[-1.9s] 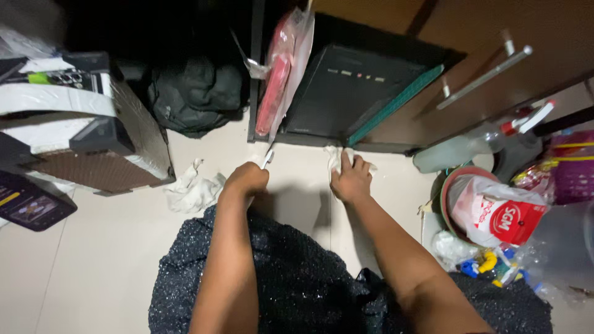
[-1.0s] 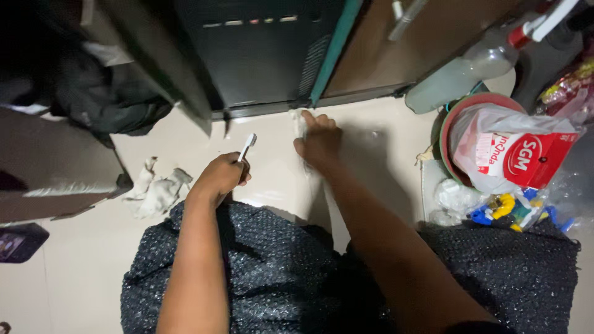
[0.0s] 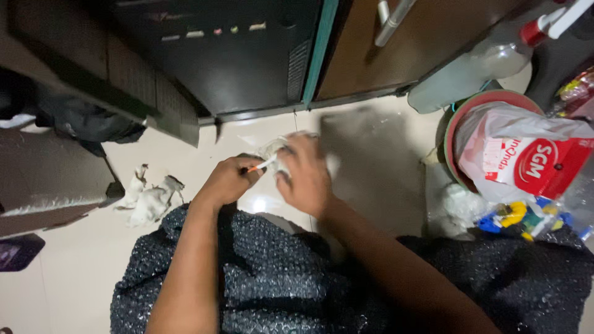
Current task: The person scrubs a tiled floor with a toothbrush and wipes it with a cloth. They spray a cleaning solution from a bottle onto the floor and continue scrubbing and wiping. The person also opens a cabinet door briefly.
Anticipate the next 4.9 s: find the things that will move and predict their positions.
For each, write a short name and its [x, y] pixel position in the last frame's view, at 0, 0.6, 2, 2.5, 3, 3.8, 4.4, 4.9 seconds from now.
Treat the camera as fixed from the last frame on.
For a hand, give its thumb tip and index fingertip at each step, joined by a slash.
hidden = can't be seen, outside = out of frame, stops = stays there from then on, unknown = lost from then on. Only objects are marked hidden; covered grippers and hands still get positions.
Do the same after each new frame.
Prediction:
white and orange toothbrush: [258, 167] [321, 151] [301, 140] [297, 144] [299, 140] [298, 139] [303, 144] [272, 184]
off-white wiping cloth: [280, 156] [285, 176] [282, 171] [281, 173] [282, 171] [284, 165] [284, 174] [277, 204]
left hand: [260, 173]/[261, 165] [264, 185]/[255, 152] [263, 177]/[264, 161] [264, 176]/[263, 166] [266, 174]/[260, 158] [268, 175]/[264, 159] [267, 180]/[258, 156] [279, 180]/[281, 181]
right hand: [278, 180]/[275, 157] [328, 171]/[325, 153] [304, 140]/[301, 124] [300, 143]/[297, 126] [306, 144]/[306, 125] [302, 140]/[303, 123] [307, 148]/[310, 135] [263, 158]/[262, 164]

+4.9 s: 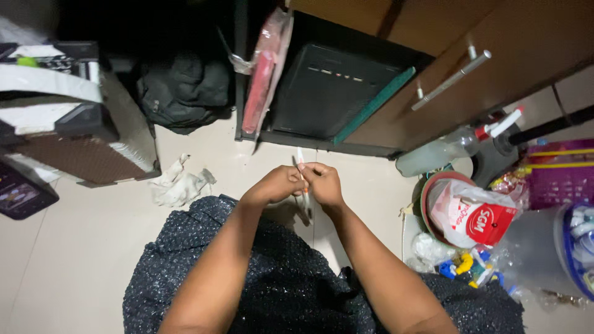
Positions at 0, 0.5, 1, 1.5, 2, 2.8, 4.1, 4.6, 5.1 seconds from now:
white and orange toothbrush: [304, 184] [276, 170] [280, 162] [281, 175] [281, 182] stops
off-white wiping cloth: [299, 204] [329, 169] [355, 193] [324, 210] [324, 204] [272, 167] [223, 137] stops
crumpled white rag: [180, 185] [180, 185] [180, 185] [180, 185] [180, 185] [206, 165] [213, 134] stops
brown cabinet door with metal handle: [452, 83] [452, 83] [452, 83] [452, 83] [452, 83] hidden hidden [473, 64] [499, 84]
left hand: [307, 184]/[306, 187] [279, 173]/[273, 182] [269, 173]/[275, 159] [273, 187]/[272, 181] [276, 205]/[265, 191] [237, 158]/[236, 149] [236, 159]/[230, 163] [282, 164]/[276, 160] [356, 147]/[341, 134]
right hand: [301, 164]/[297, 169] [318, 182]/[316, 165] [343, 201]/[347, 187] [329, 212]/[328, 196] [316, 235]/[318, 209] [278, 174]/[282, 163] [302, 180]/[302, 174] [447, 61]/[455, 57] [483, 124]/[497, 118]

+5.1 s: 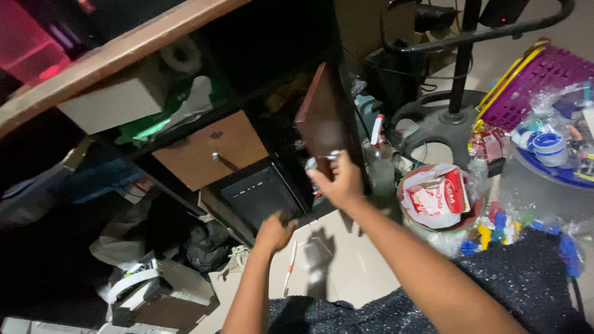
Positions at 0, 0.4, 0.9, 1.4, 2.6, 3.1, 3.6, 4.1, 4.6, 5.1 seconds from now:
brown cabinet door with metal handle: [325, 139] [373, 144] [383, 137] [384, 131] [383, 135] [383, 124] [378, 136] [369, 143] [368, 143] [359, 142]
left hand: [295, 223]/[285, 221] [278, 144]/[264, 110] [260, 134]/[248, 102] [270, 136]/[245, 106] [272, 144]/[245, 114] [309, 284]/[287, 259] [319, 304]/[314, 294] [321, 316]/[317, 314] [330, 315]/[321, 307] outside/[321, 311]
right hand: [313, 172]/[328, 159] [385, 158]/[387, 151] [398, 147]/[394, 133] [393, 150]/[391, 133] [389, 152]/[394, 127] [394, 150]/[396, 131] [383, 151]/[383, 140] [365, 163]/[376, 147] [364, 172]/[376, 147] [361, 167]/[385, 145]

